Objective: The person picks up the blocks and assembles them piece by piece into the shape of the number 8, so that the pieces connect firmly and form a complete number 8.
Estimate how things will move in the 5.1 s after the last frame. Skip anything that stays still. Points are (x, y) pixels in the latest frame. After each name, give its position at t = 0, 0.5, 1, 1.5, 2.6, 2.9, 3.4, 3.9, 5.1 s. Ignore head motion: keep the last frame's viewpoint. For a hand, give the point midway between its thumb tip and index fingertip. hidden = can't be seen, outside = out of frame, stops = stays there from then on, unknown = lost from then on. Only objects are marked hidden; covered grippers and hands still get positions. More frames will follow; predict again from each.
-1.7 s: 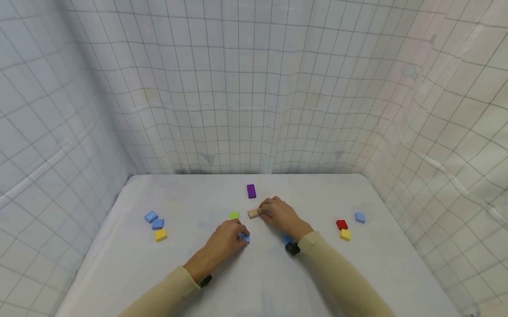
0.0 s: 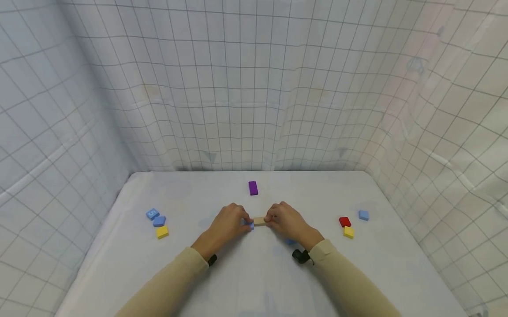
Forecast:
left hand: (244, 225) (243, 222) (244, 220) (244, 219) (244, 219) (237, 215) (213, 209) (186, 214) (160, 231)

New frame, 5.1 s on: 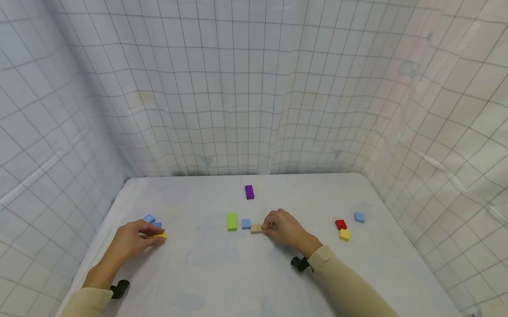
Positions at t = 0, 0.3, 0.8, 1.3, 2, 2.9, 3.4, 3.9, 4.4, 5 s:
yellow square block: (160, 235) (164, 237) (172, 240) (186, 241) (220, 241) (240, 239) (245, 238) stops
left hand: (156, 237) (158, 238) (167, 242) (181, 243) (213, 243) (234, 241) (238, 239) stops

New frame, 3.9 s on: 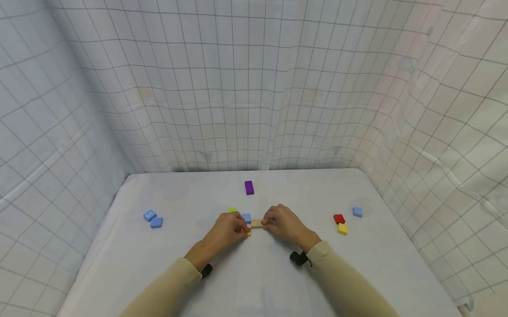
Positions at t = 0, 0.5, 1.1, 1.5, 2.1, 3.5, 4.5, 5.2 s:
right hand: (255, 226) (255, 226) (255, 226) (255, 226) (255, 225) (263, 221) (277, 237) (276, 237)

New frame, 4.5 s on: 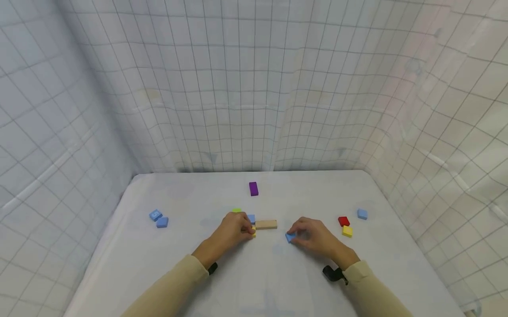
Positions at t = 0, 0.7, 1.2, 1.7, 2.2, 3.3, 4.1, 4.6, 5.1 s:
light blue square block: (291, 237) (290, 236) (288, 232) (287, 227) (285, 222) (282, 219) stops
right hand: (282, 239) (281, 238) (278, 234) (278, 229) (276, 224) (272, 221) stops

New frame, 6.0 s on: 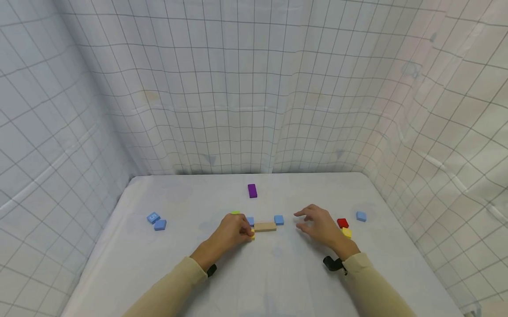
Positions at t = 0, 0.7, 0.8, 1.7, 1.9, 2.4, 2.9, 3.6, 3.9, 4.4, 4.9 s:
yellow square block: (347, 233) (347, 233) (347, 233) (346, 233) (347, 233) (343, 235) (337, 236) (323, 236) (317, 235) (306, 235) (297, 233)
right hand: (287, 222) (321, 228) (325, 229) (338, 237) (337, 237) (334, 238) (329, 239) (316, 238) (309, 238) (298, 237) (290, 236)

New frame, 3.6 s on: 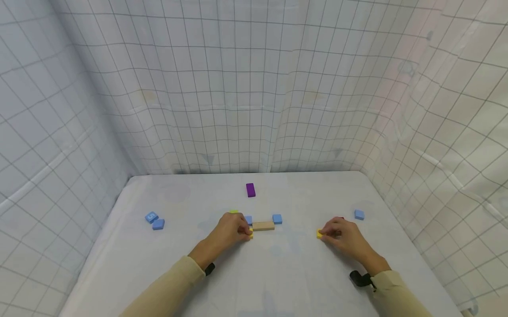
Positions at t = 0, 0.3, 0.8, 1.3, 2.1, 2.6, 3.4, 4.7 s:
yellow square block: (321, 234) (314, 234) (304, 233) (295, 232) (285, 231) (281, 231) stops
right hand: (313, 237) (307, 237) (296, 235) (288, 234) (277, 234) (273, 234) stops

